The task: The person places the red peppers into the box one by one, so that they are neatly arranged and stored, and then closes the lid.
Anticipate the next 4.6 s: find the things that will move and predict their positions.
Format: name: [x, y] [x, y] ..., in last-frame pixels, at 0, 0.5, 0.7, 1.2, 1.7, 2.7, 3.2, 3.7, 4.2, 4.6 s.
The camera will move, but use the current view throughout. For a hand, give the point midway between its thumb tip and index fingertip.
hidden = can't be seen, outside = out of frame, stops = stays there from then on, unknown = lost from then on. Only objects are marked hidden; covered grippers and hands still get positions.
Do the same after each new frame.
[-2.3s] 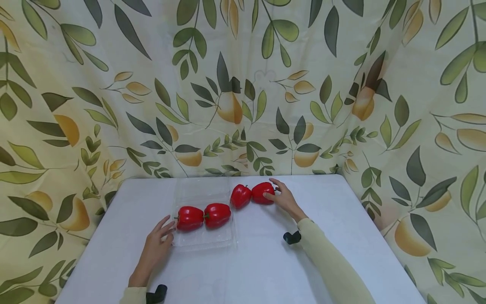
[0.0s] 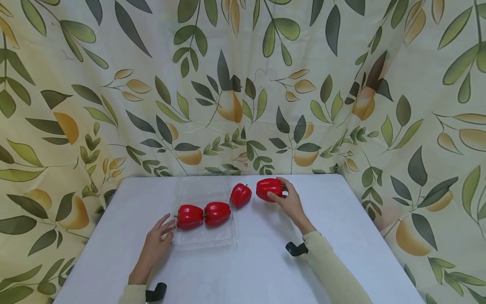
red bell pepper: [269, 189] [265, 193] [262, 194] [254, 200] [244, 204] [220, 215] [212, 219] [208, 222] [203, 223] [198, 223]
right hand: [281, 185] [277, 189] [275, 190] [266, 197] [256, 200] [233, 212] [225, 214] [220, 217] [215, 217] [212, 219]

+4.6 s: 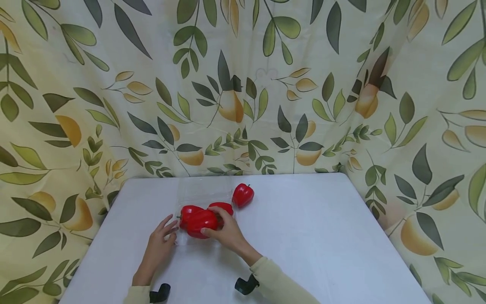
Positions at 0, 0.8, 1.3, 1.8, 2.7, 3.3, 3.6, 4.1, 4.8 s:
red bell pepper: [200, 224] [196, 228] [196, 230] stops
right hand: [214, 219] [208, 223] [207, 225] [207, 228] [208, 230] [208, 230] [209, 229] [212, 222] [221, 213]

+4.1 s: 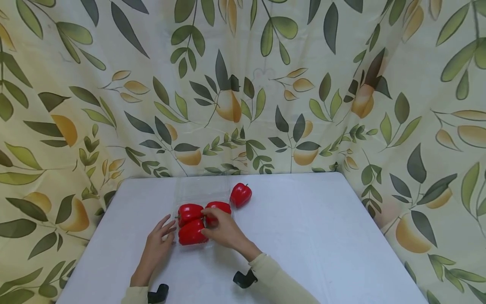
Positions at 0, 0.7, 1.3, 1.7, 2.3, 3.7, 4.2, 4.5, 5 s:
right hand: [210, 222] [220, 213] [234, 204] [242, 202] [255, 199] [262, 189] [255, 185] [253, 184] [251, 184]

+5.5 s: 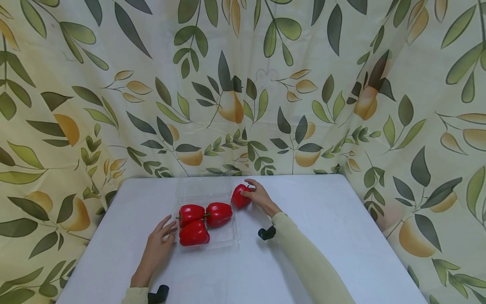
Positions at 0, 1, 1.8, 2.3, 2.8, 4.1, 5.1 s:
red bell pepper: [242, 196] [243, 197] [249, 198] [253, 196] [253, 195] [251, 201] [244, 213]
right hand: [252, 186] [255, 188] [262, 191] [266, 191] [267, 190] [265, 197] [257, 208]

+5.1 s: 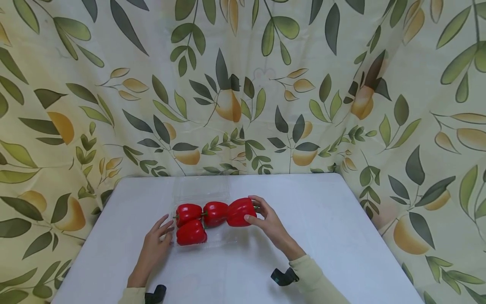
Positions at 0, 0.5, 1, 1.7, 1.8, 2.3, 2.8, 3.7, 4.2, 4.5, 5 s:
red bell pepper: [241, 212] [232, 214] [227, 217] [221, 219] [221, 219] [221, 221] [219, 224] [218, 227] stops
right hand: [255, 207] [246, 208] [241, 212] [235, 214] [234, 215] [234, 218] [232, 221] [230, 223] [230, 226] [229, 227] [234, 219]

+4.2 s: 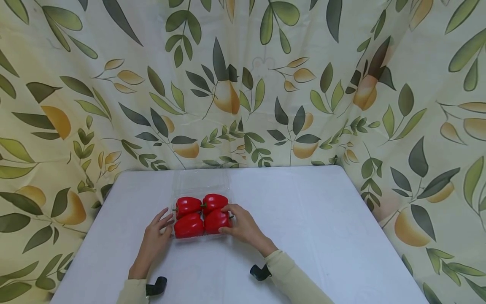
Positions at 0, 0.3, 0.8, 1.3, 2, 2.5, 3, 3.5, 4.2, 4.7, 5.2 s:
right hand: [229, 220] [229, 221] [233, 213] [236, 206] [244, 197] [247, 191] [247, 183] [244, 179] [241, 172] stops

